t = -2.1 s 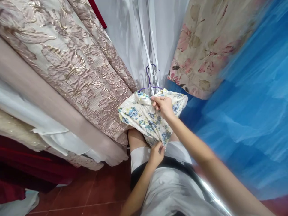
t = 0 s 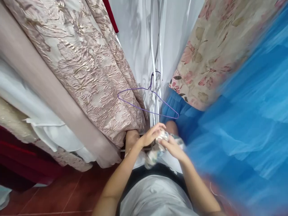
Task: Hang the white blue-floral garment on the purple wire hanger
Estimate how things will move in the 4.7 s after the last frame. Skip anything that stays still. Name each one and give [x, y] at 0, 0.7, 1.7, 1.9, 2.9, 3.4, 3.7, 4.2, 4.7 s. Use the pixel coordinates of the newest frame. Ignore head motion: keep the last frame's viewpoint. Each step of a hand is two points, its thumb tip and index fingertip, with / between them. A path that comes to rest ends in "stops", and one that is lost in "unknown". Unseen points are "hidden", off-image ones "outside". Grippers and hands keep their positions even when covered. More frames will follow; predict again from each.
white blue-floral garment: [161, 148] [176, 139] [154, 121] [157, 124] [129, 138] [147, 125] [147, 127] [154, 123] [156, 123]
purple wire hanger: [149, 98] [149, 98] [149, 98] [149, 98] hidden hidden hidden [159, 93] [159, 93]
left hand: [164, 132]/[167, 133] [150, 137]/[142, 140] [126, 92]/[129, 92] [134, 93]/[132, 88] unknown
right hand: [158, 139]/[160, 143] [202, 120]/[202, 120] [168, 103]/[168, 103] [168, 103]/[169, 104] [151, 168]/[142, 156] [157, 162]/[150, 157] [157, 151]/[152, 151] [153, 134]/[153, 135] [154, 141]/[157, 147]

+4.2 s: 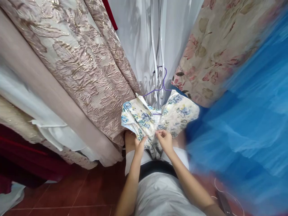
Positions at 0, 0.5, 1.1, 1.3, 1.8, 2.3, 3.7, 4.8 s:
white blue-floral garment: [157, 121] [158, 121] [157, 119] [157, 119] [161, 120] [159, 122] [159, 121] [168, 125]
left hand: [146, 136]/[141, 129] [159, 141]/[157, 138] [162, 142]/[163, 145] [158, 143]/[160, 145] [153, 117]/[154, 110] [158, 98]/[156, 102] [153, 96]/[151, 102] [147, 121]/[146, 126]
right hand: [156, 132]/[156, 134] [157, 140]/[160, 145] [161, 114]/[167, 114] [158, 104]/[164, 103] [159, 102]/[165, 105] [158, 103]/[161, 109] [154, 106]/[157, 112] [157, 141]/[158, 139]

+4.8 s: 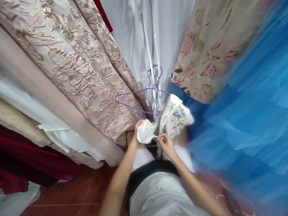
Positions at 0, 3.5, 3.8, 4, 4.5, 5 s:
white blue-floral garment: [168, 123] [148, 126] [149, 121] stops
purple wire hanger: [152, 97] hidden [151, 91] stops
right hand: [157, 140]/[158, 138] [168, 131]/[167, 129] [159, 134]/[160, 132] [156, 133]/[156, 135] [154, 133]/[155, 135] [156, 134]/[158, 139]

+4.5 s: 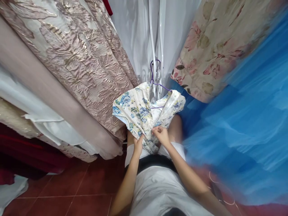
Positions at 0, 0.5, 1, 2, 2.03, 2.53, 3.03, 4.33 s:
white blue-floral garment: [148, 117] [148, 116] [151, 113] [151, 112] [152, 112] [152, 114] [144, 115] [154, 124]
left hand: [143, 133]/[140, 128] [140, 132]/[137, 128] [153, 133]/[154, 130] [156, 135]/[157, 134] [154, 131]/[155, 129] [153, 93]/[153, 95] unknown
right hand: [152, 129]/[153, 131] [153, 130]/[155, 135] [155, 132]/[155, 134] [153, 95]/[153, 99] [153, 95]/[153, 99] [155, 96]/[157, 102] [156, 126]/[157, 130] [168, 93]/[172, 96]

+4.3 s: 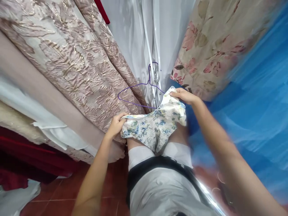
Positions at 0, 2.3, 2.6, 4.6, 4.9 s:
white blue-floral garment: [156, 126] [146, 125] [153, 122] [154, 114] [157, 112]
purple wire hanger: [147, 92] hidden [160, 87] stops
right hand: [168, 95]/[173, 97] [160, 143]/[157, 145] [158, 139]/[158, 138] [157, 144]/[158, 146] [157, 145]/[158, 146]

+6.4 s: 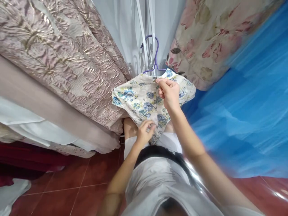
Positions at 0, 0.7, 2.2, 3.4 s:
white blue-floral garment: [152, 103] [151, 100] [164, 112] [162, 127]
left hand: [154, 126]/[155, 125] [126, 60]/[125, 64] [160, 117]/[161, 117] [137, 119]/[135, 120]
right hand: [157, 77]/[155, 83] [157, 98]/[157, 102] [166, 109]/[168, 103] [187, 110]/[189, 107]

